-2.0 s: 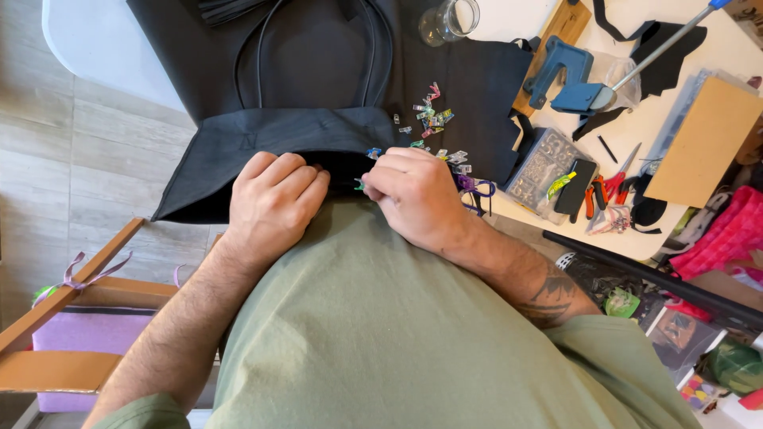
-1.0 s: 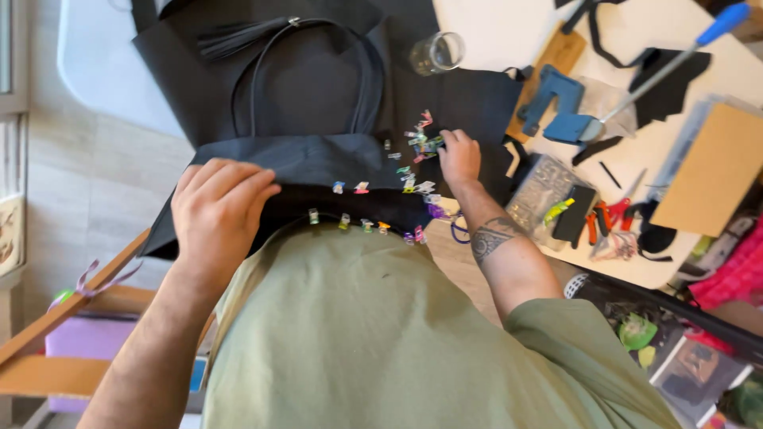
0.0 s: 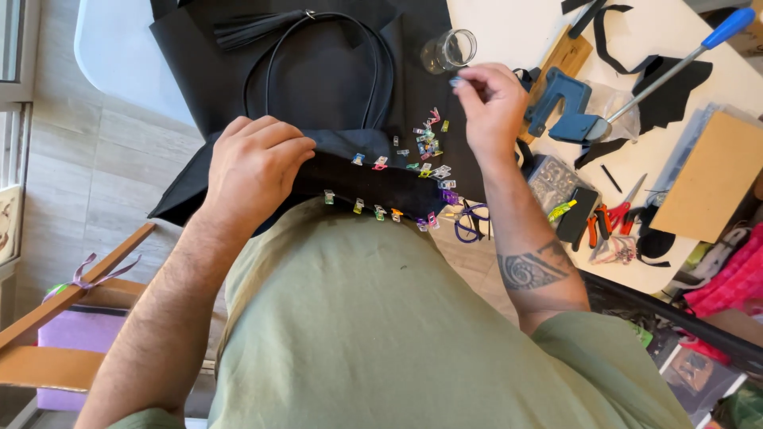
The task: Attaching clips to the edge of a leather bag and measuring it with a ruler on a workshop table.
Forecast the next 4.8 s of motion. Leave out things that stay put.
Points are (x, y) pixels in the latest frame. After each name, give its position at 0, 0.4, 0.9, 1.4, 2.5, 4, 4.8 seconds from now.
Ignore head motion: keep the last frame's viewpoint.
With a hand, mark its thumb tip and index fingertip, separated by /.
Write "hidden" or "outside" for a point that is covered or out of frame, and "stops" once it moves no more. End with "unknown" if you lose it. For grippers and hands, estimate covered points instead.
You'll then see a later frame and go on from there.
black leather bag with clipped edge: (312, 173) (300, 172) (304, 186) (302, 182) (281, 168) (385, 115) (353, 96)
green sewing clip: (329, 197) (327, 199) (323, 215) (329, 209) hidden hidden (401, 84)
blue sewing clip: (457, 81) (332, 156) (320, 178) (325, 172) (332, 173) (325, 99) (316, 67)
yellow-green sewing clip: (445, 125) (445, 125) (445, 125) (444, 127) (321, 206) hidden (395, 117)
left hand: (310, 143)/(310, 149) (305, 143)/(305, 154) (299, 174)/(302, 171) (279, 237)/(272, 231) (297, 202)/(291, 210) (278, 89)/(272, 100) (313, 91)/(307, 114)
right hand: (459, 80)/(456, 74) (334, 154)/(334, 144) (450, 86)/(452, 80) (445, 133)/(447, 131) (320, 193)/(333, 219) (340, 174)/(342, 192) (413, 92)/(396, 100)

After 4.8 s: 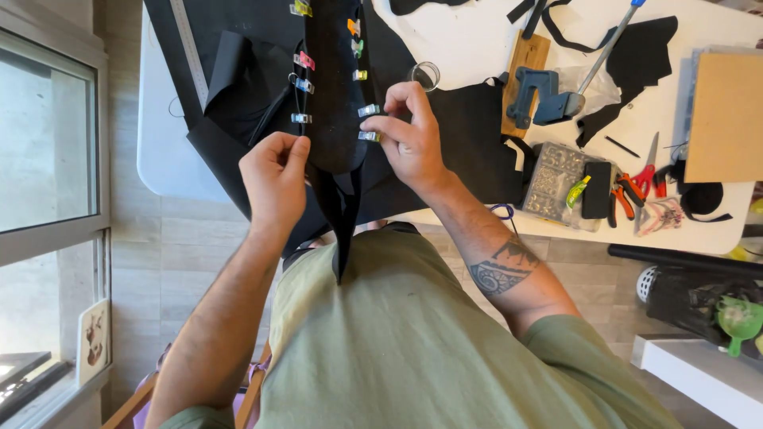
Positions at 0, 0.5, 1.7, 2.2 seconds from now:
black leather bag with clipped edge: (334, 131) (357, 145) (351, 136) (347, 138)
green sewing clip: (368, 111) (385, 127) (377, 135) (374, 144)
blue sewing clip: (300, 118) (332, 130) (325, 141) (320, 149)
yellow-green sewing clip: (368, 136) (385, 149) (376, 157) (370, 166)
left hand: (304, 138)/(305, 156) (332, 148)/(334, 160) (333, 59)/(335, 67) (328, 68)/(330, 74)
right hand: (378, 114)/(364, 122) (368, 81)/(382, 84) (380, 93)/(376, 82) (371, 61)/(377, 61)

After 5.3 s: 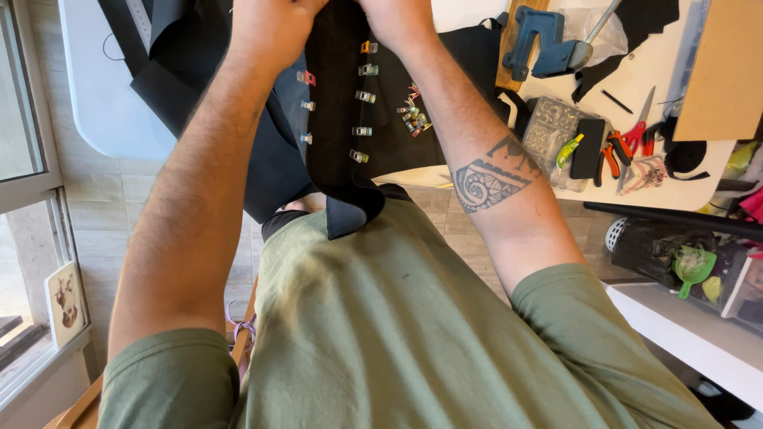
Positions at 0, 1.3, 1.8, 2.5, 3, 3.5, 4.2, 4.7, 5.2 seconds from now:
black leather bag with clipped edge: hidden hidden hidden (348, 106) (332, 121) (328, 126) stops
green sewing clip: hidden hidden hidden (388, 106) (363, 94) (357, 94) stops
blue sewing clip: hidden hidden hidden (327, 107) (311, 91) (307, 91) stops
yellow-green sewing clip: hidden hidden hidden (349, 145) (367, 120) stops

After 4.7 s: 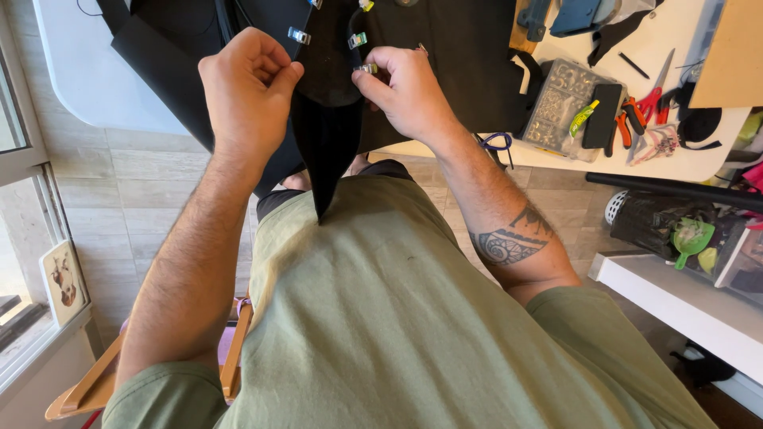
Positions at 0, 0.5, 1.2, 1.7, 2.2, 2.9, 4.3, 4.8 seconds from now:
black leather bag with clipped edge: (328, 77) (324, 81) (319, 74) (319, 78) (320, 78) (295, 30) (288, 30) (301, 30)
blue-handled scissors: (494, 147) (494, 147) (494, 147) (494, 147) (494, 147) (494, 147) (486, 161) (520, 185)
green sewing clip: (356, 39) (352, 37) (344, 16) (335, 25) (337, 25) (303, 21) (272, 43) (279, 34)
blue sewing clip: (299, 36) (296, 35) (272, 26) (271, 48) (272, 47) (253, 37) (235, 52) (238, 44)
yellow-green sewing clip: (367, 68) (363, 66) (356, 46) (350, 53) (351, 55) (318, 51) (283, 75) (289, 66)
left hand: (299, 64)/(285, 72) (298, 63)/(280, 69) (283, 56)/(266, 69) (284, 73)/(268, 86) (286, 71)/(270, 85) (266, 67)/(249, 73) (249, 83)/(236, 89) (246, 75)/(233, 79)
right hand: (355, 71)/(371, 94) (349, 76)/(364, 93) (350, 64)/(357, 82) (349, 68)/(353, 83) (349, 69)/(354, 85) (401, 135)/(404, 147) (469, 155)/(463, 157) (522, 187)/(514, 186)

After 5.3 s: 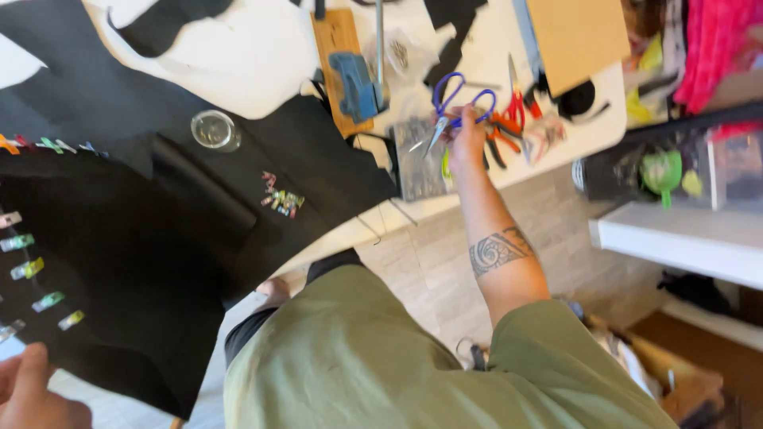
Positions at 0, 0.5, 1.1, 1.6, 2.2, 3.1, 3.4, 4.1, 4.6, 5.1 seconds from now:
black leather bag with clipped edge: (89, 268) (65, 279) (107, 241) (189, 262) (124, 279) (97, 263) (78, 262) (61, 255) (71, 259) (118, 252)
blue-handled scissors: (451, 113) (453, 50) (446, 67) stops
green sewing clip: (48, 302) (54, 313) (96, 237) (123, 251) (152, 266) (125, 262) (108, 276) (92, 278) (91, 258) (146, 242)
blue sewing clip: (10, 330) (14, 343) hidden hidden (101, 298) (97, 281) (84, 294) (56, 297) (59, 279) (96, 272)
yellow-green sewing clip: (72, 319) (77, 331) (119, 254) (145, 267) (173, 280) (137, 286) (113, 300) (96, 303) (106, 282) (158, 264)
left hand: (72, 395)/(51, 343) (46, 351)/(29, 373) (77, 285)/(80, 297) (156, 283)/(152, 288) (118, 321)/(95, 325) outside outside outside (2, 254)/outside (58, 239)/(20, 246)
right hand: (468, 107)/(453, 110) (466, 53)/(452, 64) (346, 183)/(345, 187) (214, 222)/(232, 228) (180, 281)/(195, 285) (130, 303)/(152, 307) (103, 313)/(128, 323) (82, 319)/(113, 326) (99, 295)/(127, 293) (160, 276)/(182, 272)

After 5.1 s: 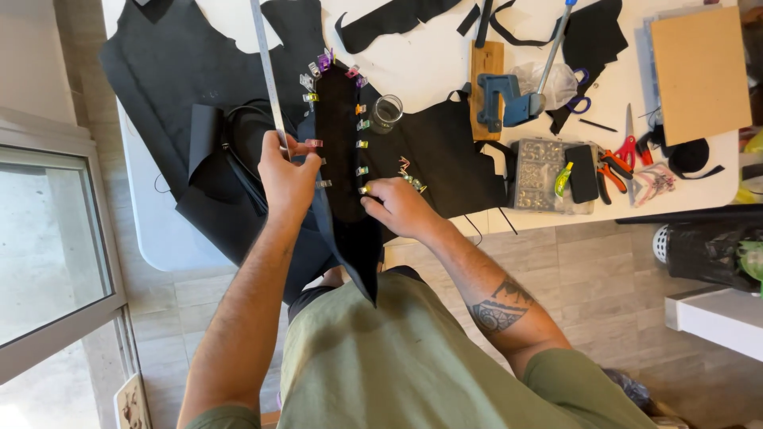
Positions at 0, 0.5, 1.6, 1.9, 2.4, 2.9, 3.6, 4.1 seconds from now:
black leather bag with clipped edge: (342, 173) (341, 175) (332, 180) (336, 193) (334, 175) (339, 177) (335, 183) (328, 194)
long metal ruler: (265, 54) (238, 71) (200, 87) (188, 77) (181, 62) (263, 136) (354, 219) (320, 223)
left hand: (311, 153)/(295, 149) (309, 146)/(288, 145) (306, 152)/(284, 154) (307, 152)/(287, 159) (309, 148)/(281, 129) (314, 151)/(294, 131) (311, 150)/(295, 135) (304, 149)/(295, 144)
right hand: (361, 200)/(371, 203) (368, 193)/(366, 200) (350, 122)/(363, 102) (289, 67)/(262, 29) outside outside (368, 270)/(372, 268) (342, 252)/(359, 218)

